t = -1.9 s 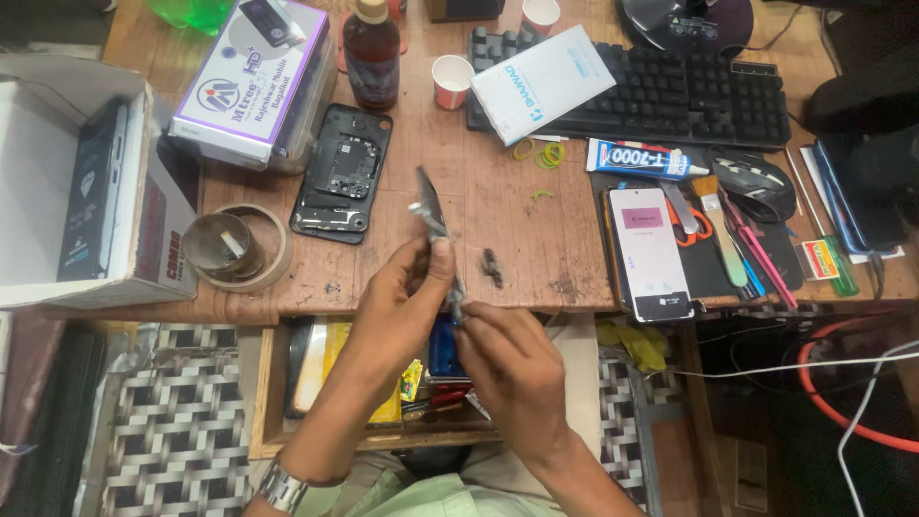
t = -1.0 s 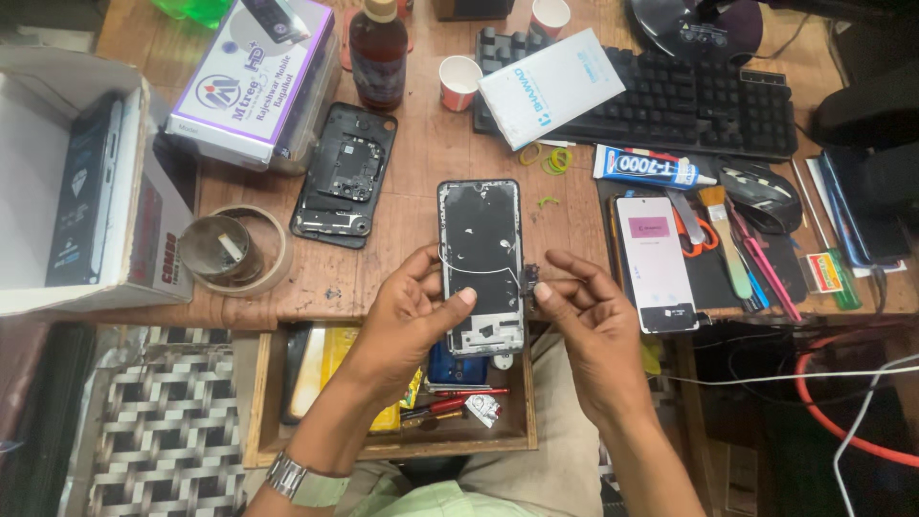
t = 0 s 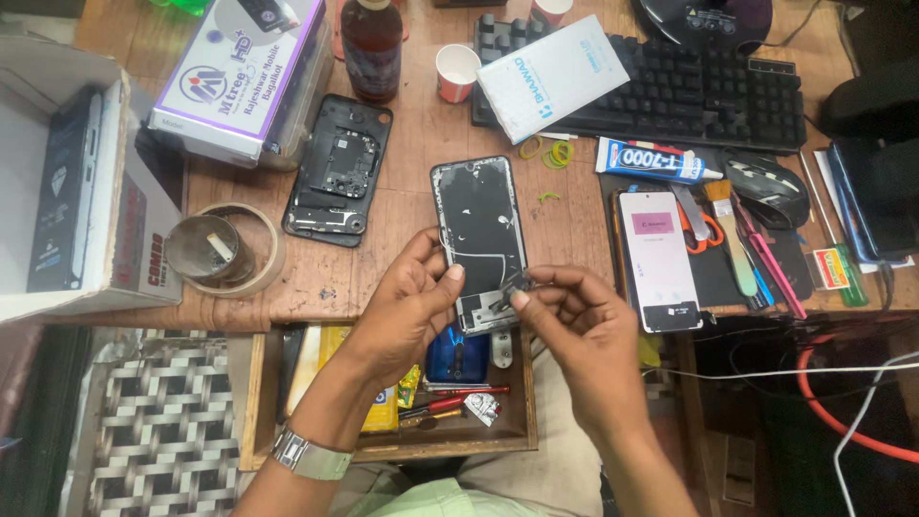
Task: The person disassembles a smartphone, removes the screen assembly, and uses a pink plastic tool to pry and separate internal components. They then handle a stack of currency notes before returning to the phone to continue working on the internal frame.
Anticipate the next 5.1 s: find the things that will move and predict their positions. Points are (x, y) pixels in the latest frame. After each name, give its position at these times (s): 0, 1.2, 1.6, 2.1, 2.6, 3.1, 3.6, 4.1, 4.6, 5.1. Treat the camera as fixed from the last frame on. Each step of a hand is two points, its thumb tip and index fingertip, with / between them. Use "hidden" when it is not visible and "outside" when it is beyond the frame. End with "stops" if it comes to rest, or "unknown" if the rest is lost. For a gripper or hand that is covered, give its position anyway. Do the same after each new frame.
black phone mid-frame: (482, 244) (470, 237) (480, 242) (497, 246) (472, 244) (466, 244) (465, 220) stops
replacement screen with white film: (659, 260) (659, 260) (659, 260) (662, 263) (640, 288) (557, 280) (520, 272) (504, 281) (511, 283) (505, 289)
small circuit board on a wire: (514, 287) (457, 332) (436, 331) (442, 324) (411, 322) (405, 319) hidden hidden hidden hidden
left hand: (464, 267)/(471, 232) (458, 248)/(457, 218) (464, 250)/(464, 221) (469, 256)/(450, 244) (433, 248)/(401, 229) (426, 241)/(405, 222) (513, 292)/(501, 253) (493, 262)/(497, 237) (502, 263)/(501, 233) (490, 257)/(491, 228)
right hand: (520, 303)/(529, 275) (460, 345)/(492, 319) (544, 350)/(561, 341) (691, 326)/(710, 328) (660, 353)/(664, 339) (576, 354)/(581, 331) (548, 353)/(552, 325) (532, 361)/(522, 343) (532, 366)/(522, 345) (533, 368)/(520, 353)

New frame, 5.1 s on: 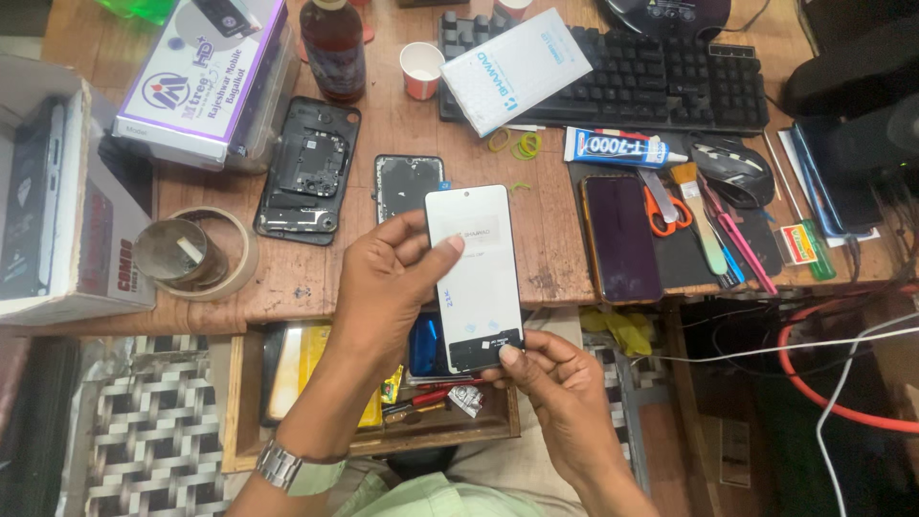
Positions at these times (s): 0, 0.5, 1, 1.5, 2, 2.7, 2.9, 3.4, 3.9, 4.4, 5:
replacement screen with white film: (475, 276) (480, 277) (479, 265) (481, 256) (480, 253) (482, 248) (481, 247) (482, 248) (486, 248) (483, 251) (628, 244)
left hand: (456, 244)/(458, 216) (465, 267)/(462, 214) (460, 256)/(464, 207) (461, 245)/(466, 199) (460, 240)/(465, 199) (464, 239)/(465, 192) (463, 240)/(459, 191) (462, 240)/(457, 204) (468, 239)/(462, 202) (460, 237)/(457, 202) (418, 229)/(411, 219)
right hand: (509, 354)/(498, 341) (513, 353)/(502, 340) (525, 343)/(508, 323) (531, 339)/(515, 309) (529, 334)/(513, 306) (529, 331)/(512, 306) (518, 334)/(514, 300) (501, 326)/(506, 292) (495, 325)/(508, 290) (510, 321)/(504, 297) (641, 307)/(633, 297)

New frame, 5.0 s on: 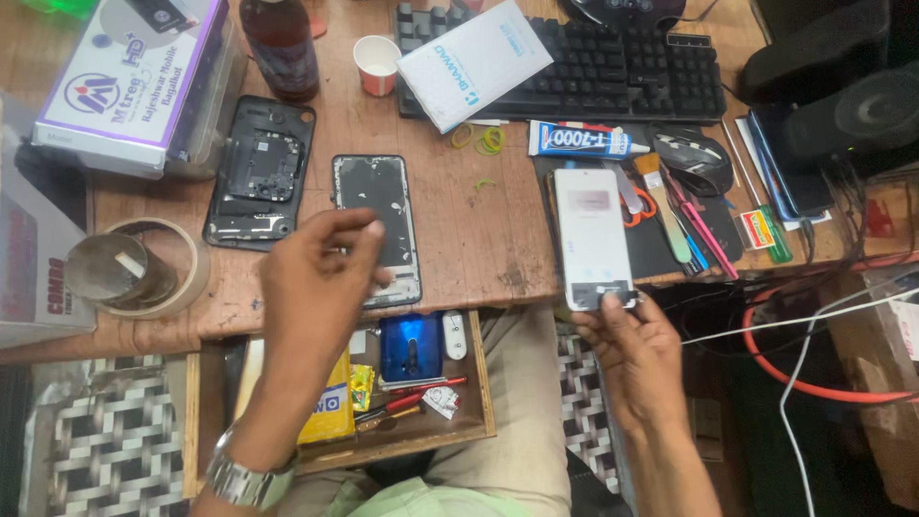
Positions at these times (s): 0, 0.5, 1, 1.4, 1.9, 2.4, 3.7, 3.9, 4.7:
black phone mid-frame: (376, 223) (376, 223) (386, 227) (390, 251) (409, 253) (416, 253) (404, 253) (402, 251) (411, 251)
pink plastic brush tool: (701, 228) (701, 228) (701, 228) (701, 228) (701, 228) hidden (448, 210) (453, 212) (528, 202)
left hand: (378, 230)/(372, 220) (362, 254)/(319, 222) (382, 240)/(357, 224) (396, 281)/(368, 253) (328, 261)/(291, 272) (383, 240)/(373, 218) stops
right hand: (609, 299)/(601, 290) (628, 299)/(627, 312) (535, 350)/(528, 360) (459, 303)/(459, 268) (497, 244)/(483, 231) (633, 200)/(643, 177) (448, 235)/(370, 201) (445, 232)/(381, 210) (499, 227)/(447, 197)

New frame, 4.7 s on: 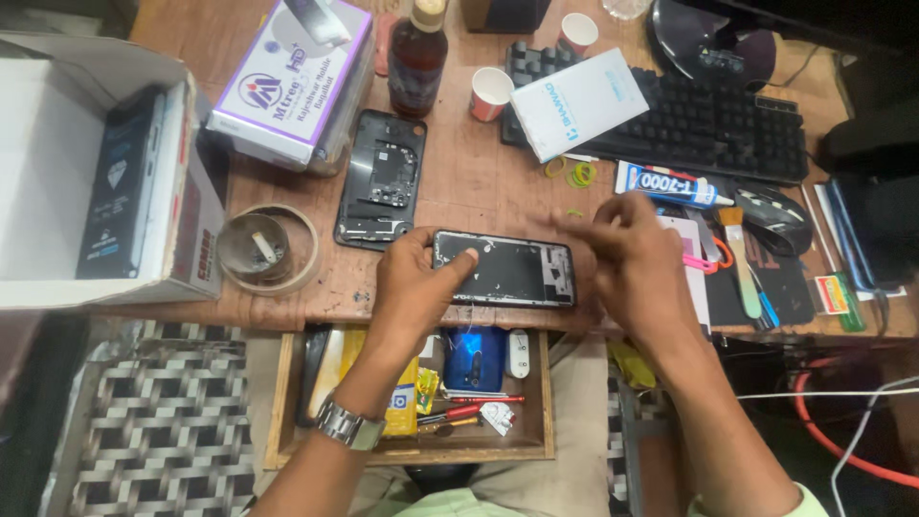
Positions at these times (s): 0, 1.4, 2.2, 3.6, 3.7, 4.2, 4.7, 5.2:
black phone mid-frame: (503, 270) (498, 270) (500, 270) (489, 271) (476, 279) (475, 278) (475, 276) (480, 270)
pink plastic brush tool: (635, 243) (588, 248) (694, 231) (551, 241) (511, 242) (511, 253) (508, 242) (511, 233)
right hand: (585, 260)/(542, 226) (560, 274)/(504, 237) (655, 240)/(614, 204) (544, 262)/(486, 225) (513, 264)/(455, 232) (513, 271)/(459, 244) (509, 261)/(458, 230) (510, 251)/(459, 221)

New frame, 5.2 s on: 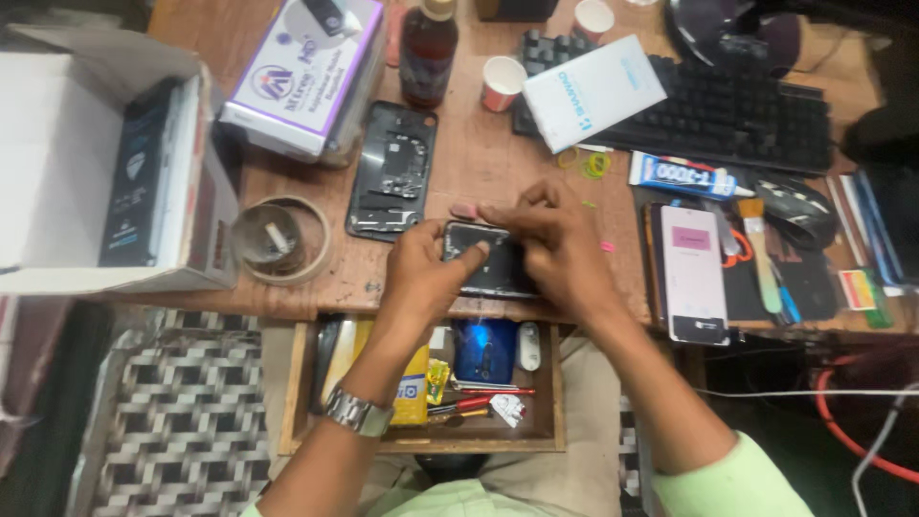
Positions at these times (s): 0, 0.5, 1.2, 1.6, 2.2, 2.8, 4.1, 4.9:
black phone mid-frame: (498, 264) (517, 269) (527, 278) (527, 279) (525, 279) (521, 283) (505, 279) (513, 276)
pink plastic brush tool: (531, 228) (516, 182) (502, 192) (502, 185) (519, 169) (523, 201) (555, 243) (729, 287)
left hand: (484, 248)/(475, 239) (490, 254)/(470, 247) (496, 263)/(488, 247) (495, 264)/(468, 261) (496, 261)/(485, 244) (495, 260)/(488, 245) (495, 259)/(493, 239) (487, 258)/(479, 240)
right hand: (529, 246)/(479, 215) (500, 230)/(478, 228) (493, 232)/(479, 237) (510, 217)/(478, 240) (511, 214)/(495, 221) (512, 237)/(485, 238) (542, 259)/(497, 238) (699, 281)/(667, 239)

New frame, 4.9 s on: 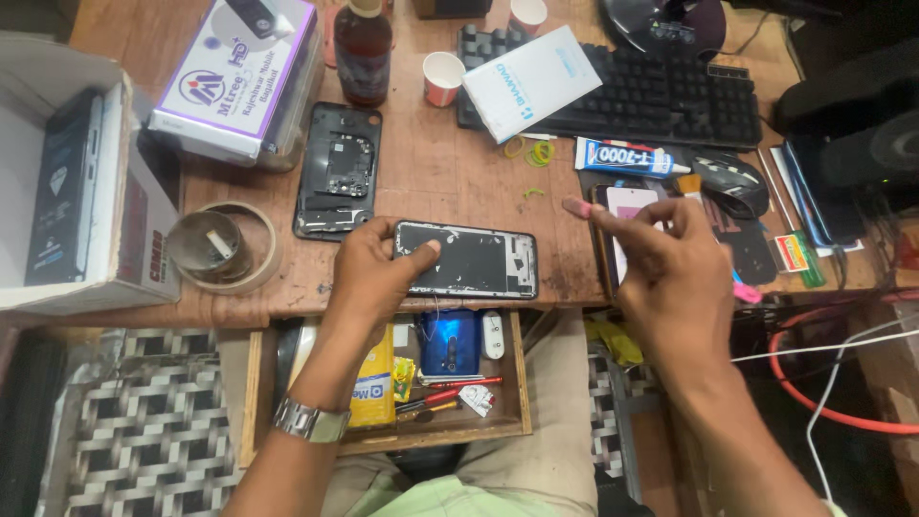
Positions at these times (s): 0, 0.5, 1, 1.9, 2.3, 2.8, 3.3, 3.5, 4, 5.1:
black phone mid-frame: (465, 261) (449, 267) (448, 271) (446, 269) (446, 269) (448, 266) (472, 267) (486, 245) (468, 214) (451, 286)
pink plastic brush tool: (661, 250) (563, 241) (555, 264) (578, 285) (569, 265) (596, 271) (555, 285) (571, 234) (542, 178) (506, 230)
left hand: (437, 246)/(429, 229) (430, 257)/(407, 240) (430, 264)/(413, 252) (428, 259)/(411, 248) (427, 263)/(410, 252) (428, 260)/(410, 252) (454, 274)/(439, 250) (481, 254)/(471, 214) (468, 202)/(452, 187) (439, 264)/(396, 221)
right hand: (635, 248)/(602, 210) (571, 255)/(551, 215) (525, 256)/(507, 228) (538, 293)/(511, 249) (541, 259)/(504, 211) (579, 275)/(564, 232) (532, 261)/(522, 269) (546, 206)/(537, 219) (510, 173)/(498, 168) (501, 237)/(480, 202)

